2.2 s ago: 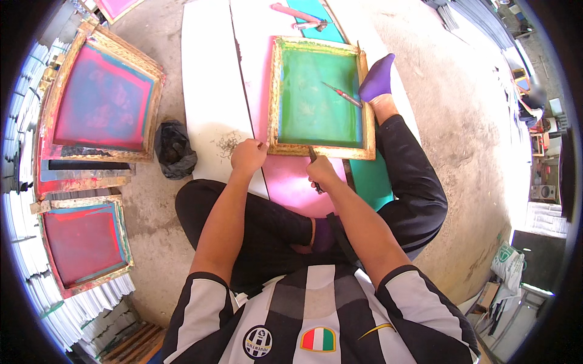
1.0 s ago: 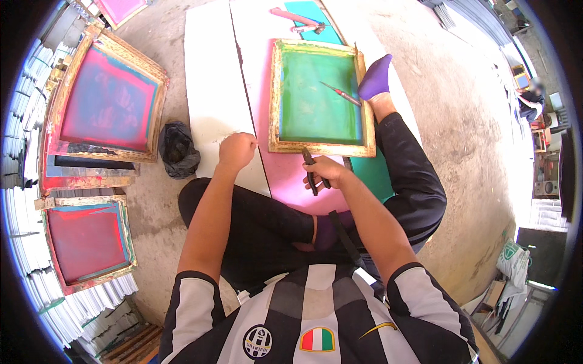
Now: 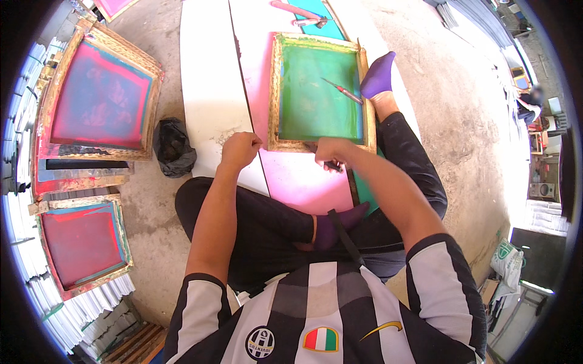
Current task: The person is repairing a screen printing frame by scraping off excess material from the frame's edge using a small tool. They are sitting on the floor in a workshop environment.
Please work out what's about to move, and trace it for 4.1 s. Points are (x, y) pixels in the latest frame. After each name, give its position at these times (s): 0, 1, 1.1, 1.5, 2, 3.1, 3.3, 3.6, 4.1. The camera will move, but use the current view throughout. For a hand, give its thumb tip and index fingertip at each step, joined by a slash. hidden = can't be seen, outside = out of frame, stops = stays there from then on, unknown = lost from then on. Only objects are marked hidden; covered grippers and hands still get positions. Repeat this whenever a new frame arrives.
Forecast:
dark-handled pliers: (322, 155) (304, 164) (297, 165) (274, 163) (266, 165) (310, 158) stops
left hand: (258, 145)/(258, 143) (236, 141)/(229, 143) (248, 141)/(242, 141) (266, 143)/(266, 144) (249, 134)/(249, 140) (249, 132)/(240, 141) (252, 132)/(242, 141) (254, 130)/(244, 141) (257, 130)/(246, 142)
right hand: (321, 162)/(322, 163) (301, 170)/(303, 169) (294, 170)/(296, 170) (269, 171)/(269, 172) (259, 164)/(255, 166) (308, 160)/(309, 164) (309, 159)/(310, 163) (309, 158)/(311, 161) (307, 163)/(307, 166)

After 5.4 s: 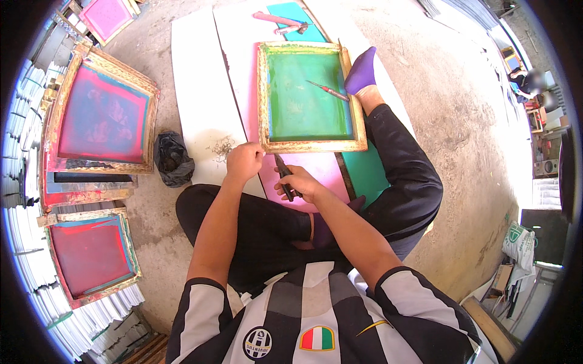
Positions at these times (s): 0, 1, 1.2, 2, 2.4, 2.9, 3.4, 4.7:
dark-handled pliers: (284, 173) (301, 160) (300, 159) (286, 171) (283, 175) (298, 160) (298, 161) (295, 158)
left hand: (261, 152)/(260, 152) (256, 152)/(259, 147) (256, 153)/(260, 149) (268, 158)/(269, 154) (263, 155)/(263, 155) (244, 154)/(239, 153) (257, 157)/(259, 156) (260, 162)/(260, 156)
right hand: (279, 181)/(276, 171) (300, 165)/(298, 168) (299, 165)/(299, 169) (283, 178)/(282, 177) (277, 173)/(278, 177) (289, 157)/(292, 164) (288, 158)/(293, 165) (295, 166)/(297, 164)

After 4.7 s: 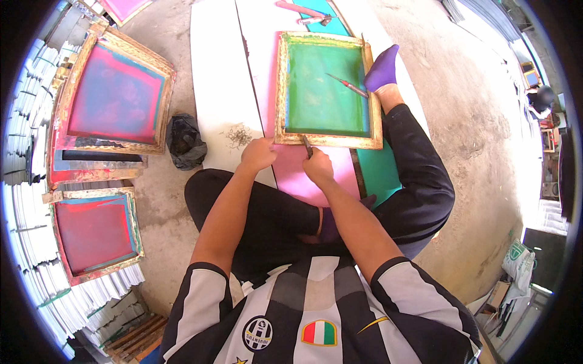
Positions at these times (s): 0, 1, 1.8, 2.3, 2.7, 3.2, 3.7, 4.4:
dark-handled pliers: (309, 150) (313, 157) (271, 160) (314, 154) (319, 151) (311, 154) (307, 159) (305, 157)
left hand: (273, 152)/(274, 145) (277, 146)/(278, 136) (237, 141)/(231, 140) (280, 146)/(272, 145) (281, 145)/(274, 145) (282, 147)/(277, 146) (279, 141)/(277, 137) (253, 139)/(245, 140)
right hand: (308, 159)/(311, 157) (308, 164)/(309, 160) (265, 166)/(266, 163) (307, 158)/(311, 161) (314, 157)/(316, 157) (310, 163)/(311, 162) (304, 166)/(307, 162) (298, 150)/(298, 158)

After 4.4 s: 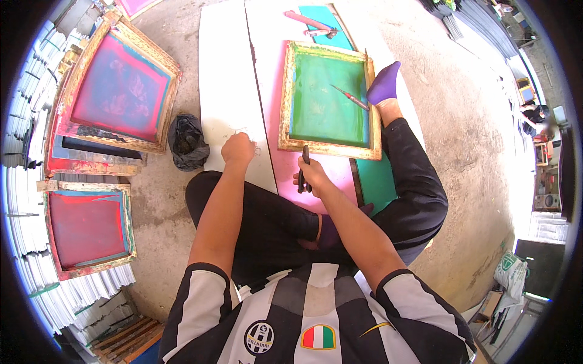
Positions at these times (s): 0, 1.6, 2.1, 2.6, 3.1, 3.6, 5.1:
dark-handled pliers: (305, 165) (296, 169) (305, 163) (306, 160) (305, 162) (292, 169) (304, 162)
left hand: (255, 144)/(247, 145) (287, 153)/(289, 150) (256, 144)/(251, 146) (267, 149)/(265, 147) (274, 155)/(277, 154) (281, 154)/(282, 152) (270, 142)/(257, 148)
right hand: (299, 157)/(298, 166) (293, 176)/(290, 173) (296, 168)/(298, 166) (298, 161)/(300, 164) (302, 165)/(302, 169) (290, 178)/(287, 175) (295, 158)/(301, 165)

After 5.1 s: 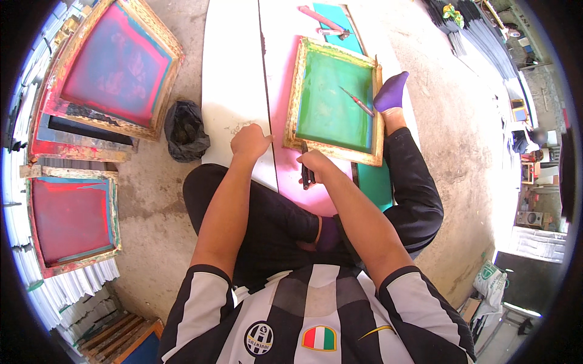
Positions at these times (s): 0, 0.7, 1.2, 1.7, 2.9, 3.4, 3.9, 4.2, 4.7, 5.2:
dark-handled pliers: (305, 161) (302, 158) (295, 168) (303, 164) (299, 157) (296, 167) (298, 168) (309, 162) stops
left hand: (273, 138)/(258, 143) (279, 138)/(263, 144) (287, 151)/(287, 147) (261, 141)/(261, 142) (262, 140)/(253, 140) (281, 153)/(279, 147) (270, 143)/(267, 143) (263, 143)/(259, 143) stops
right hand: (296, 157)/(300, 164) (298, 164)/(297, 168) (291, 176)/(288, 170) (294, 166)/(295, 167) (296, 160)/(297, 164) (290, 171)/(290, 173) (289, 172)/(287, 169) (300, 162)/(300, 163) (305, 162)/(307, 164) (304, 162)/(305, 164)

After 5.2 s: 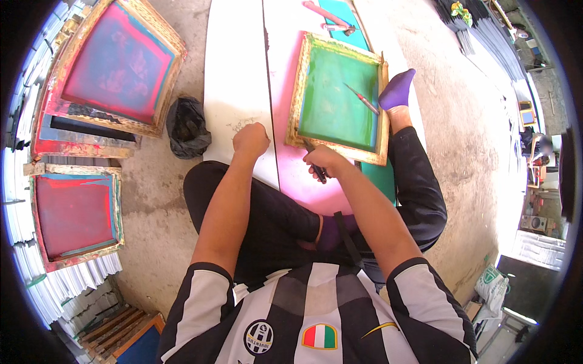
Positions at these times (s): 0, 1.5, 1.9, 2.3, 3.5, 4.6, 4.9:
dark-handled pliers: (314, 158) (301, 161) (305, 159) (306, 160) (298, 160) (303, 156) (303, 157)
left hand: (266, 140)/(261, 139) (261, 139)/(251, 139) (267, 136)/(257, 138) (273, 135)/(262, 139) (280, 143)/(281, 142) (282, 147)/(284, 148) (280, 146)/(283, 147)
right hand: (307, 160)/(308, 163) (293, 156)/(293, 162) (297, 154)/(298, 159) (298, 162)/(299, 164) (290, 158)/(289, 158) (298, 158)/(300, 161) (296, 160)/(297, 160)

